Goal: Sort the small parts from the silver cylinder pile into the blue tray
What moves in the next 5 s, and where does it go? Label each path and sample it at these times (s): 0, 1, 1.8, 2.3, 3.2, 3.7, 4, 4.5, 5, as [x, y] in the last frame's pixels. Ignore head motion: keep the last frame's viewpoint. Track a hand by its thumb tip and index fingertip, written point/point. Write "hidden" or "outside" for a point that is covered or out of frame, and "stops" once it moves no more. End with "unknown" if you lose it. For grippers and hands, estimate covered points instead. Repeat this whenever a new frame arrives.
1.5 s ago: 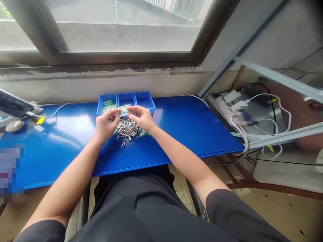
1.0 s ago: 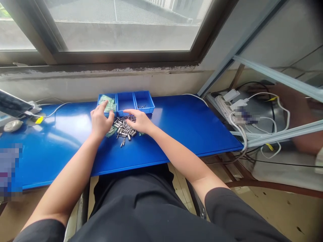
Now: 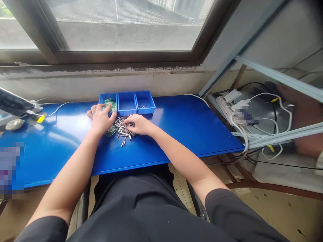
small silver cylinder part: hidden hidden hidden hidden [125, 122] [127, 116] stops
left hand: [115, 112]/[112, 105] [118, 107]/[112, 108] [118, 103]/[112, 105] [125, 115]/[125, 118] [124, 118]/[122, 124] [124, 118]/[125, 118] [123, 116]/[123, 118] [124, 118]/[124, 116] [124, 116]/[123, 119]
right hand: [126, 128]/[122, 126] [127, 128]/[123, 126] [127, 129]/[123, 127] [127, 127]/[124, 127] [125, 128]/[123, 131] [128, 115]/[128, 114] [127, 117]/[126, 115] [128, 115]/[127, 116] [126, 115]/[130, 120]

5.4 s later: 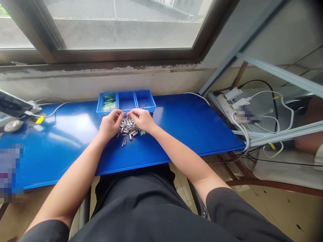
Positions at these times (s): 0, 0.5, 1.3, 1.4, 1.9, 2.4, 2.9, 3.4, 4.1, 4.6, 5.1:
right hand: [127, 114]/[128, 118] [127, 114]/[127, 118] [127, 114]/[127, 118] [127, 114]/[127, 118] [127, 113]/[128, 117] [126, 114]/[127, 118] [126, 115]/[126, 117] [125, 114]/[124, 117] [126, 114]/[126, 112] stops

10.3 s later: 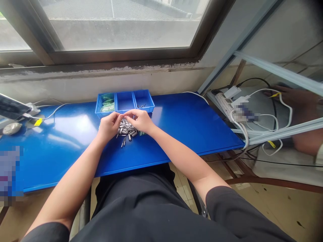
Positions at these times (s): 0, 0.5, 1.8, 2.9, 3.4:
left hand: [122, 116]/[121, 120] [124, 118]/[124, 117] stops

